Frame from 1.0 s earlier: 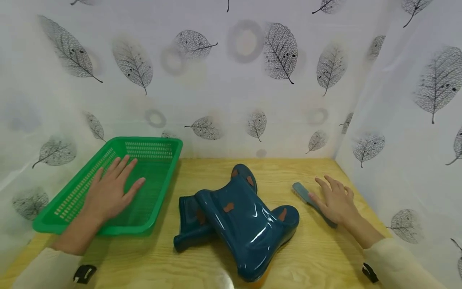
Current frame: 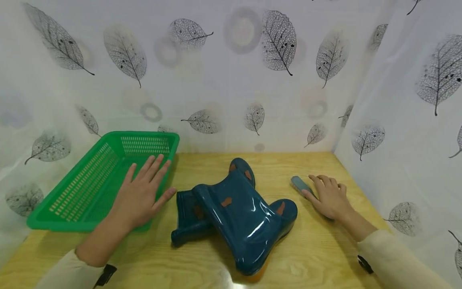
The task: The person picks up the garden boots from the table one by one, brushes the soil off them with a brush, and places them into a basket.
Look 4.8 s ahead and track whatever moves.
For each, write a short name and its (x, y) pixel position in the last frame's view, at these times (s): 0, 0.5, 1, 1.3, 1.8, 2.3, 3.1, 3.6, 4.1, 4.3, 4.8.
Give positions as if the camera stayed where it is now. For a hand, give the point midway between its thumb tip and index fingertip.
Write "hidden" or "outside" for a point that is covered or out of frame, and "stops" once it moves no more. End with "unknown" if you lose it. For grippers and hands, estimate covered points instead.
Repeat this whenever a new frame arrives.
gray-blue scrubbing brush: (310, 195) (310, 195) (310, 195) (309, 194) (309, 192) (309, 190) (306, 184) (292, 179) (264, 187) (254, 192) (246, 201)
left hand: (173, 176) (201, 192) (208, 202) stops
right hand: (306, 183) (306, 183) (302, 187) (303, 190) (303, 188) (304, 187) (301, 184) (288, 180) (262, 192) (253, 197) (248, 205)

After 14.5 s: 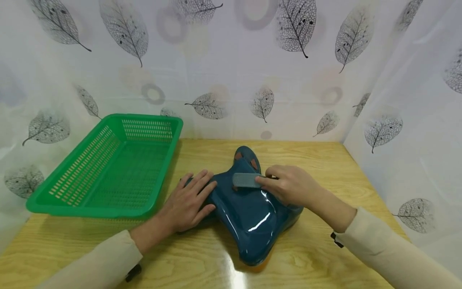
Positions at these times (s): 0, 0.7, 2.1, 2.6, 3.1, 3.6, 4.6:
gray-blue scrubbing brush: (259, 181) (256, 184) (256, 183) (260, 188) (257, 181) (250, 170) (245, 166)
right hand: (259, 184) (256, 187) (257, 189) (261, 192) (256, 185) (249, 176) (246, 170)

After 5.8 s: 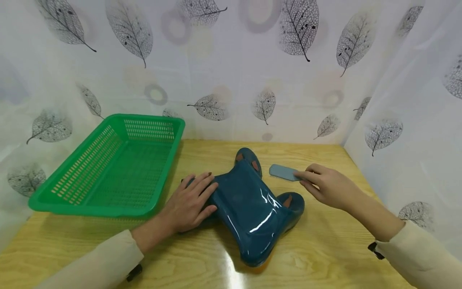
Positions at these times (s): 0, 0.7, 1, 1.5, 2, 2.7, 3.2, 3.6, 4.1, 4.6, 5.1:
dark teal rubber boot: (252, 210) (252, 210) (252, 211) (255, 207) (273, 205) (272, 232) (264, 237) (262, 236) stops
gray-blue scrubbing brush: (295, 175) (304, 183) (303, 182) (306, 183) (312, 184) (306, 180) (305, 181) (297, 185) (287, 196) (284, 203) (286, 204)
left hand: (216, 195) (213, 182) (212, 182) (212, 179) (241, 170) (234, 230) (230, 241) (233, 235) (229, 247) (225, 226) (226, 225)
right hand: (297, 180) (306, 188) (304, 188) (309, 189) (312, 188) (309, 186) (308, 187) (301, 191) (294, 204) (292, 211) (293, 212)

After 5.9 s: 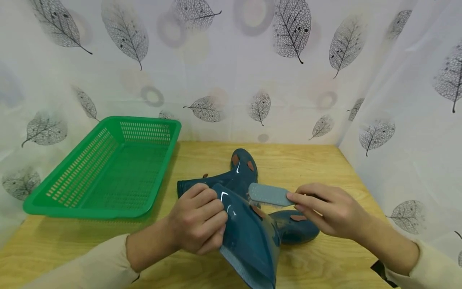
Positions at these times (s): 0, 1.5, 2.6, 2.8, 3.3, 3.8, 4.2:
gray-blue scrubbing brush: (288, 197) (299, 211) (296, 201) (302, 201) (298, 206) (294, 204) (297, 200)
right hand: (294, 204) (305, 217) (300, 206) (305, 208) (302, 209) (298, 208) (302, 205)

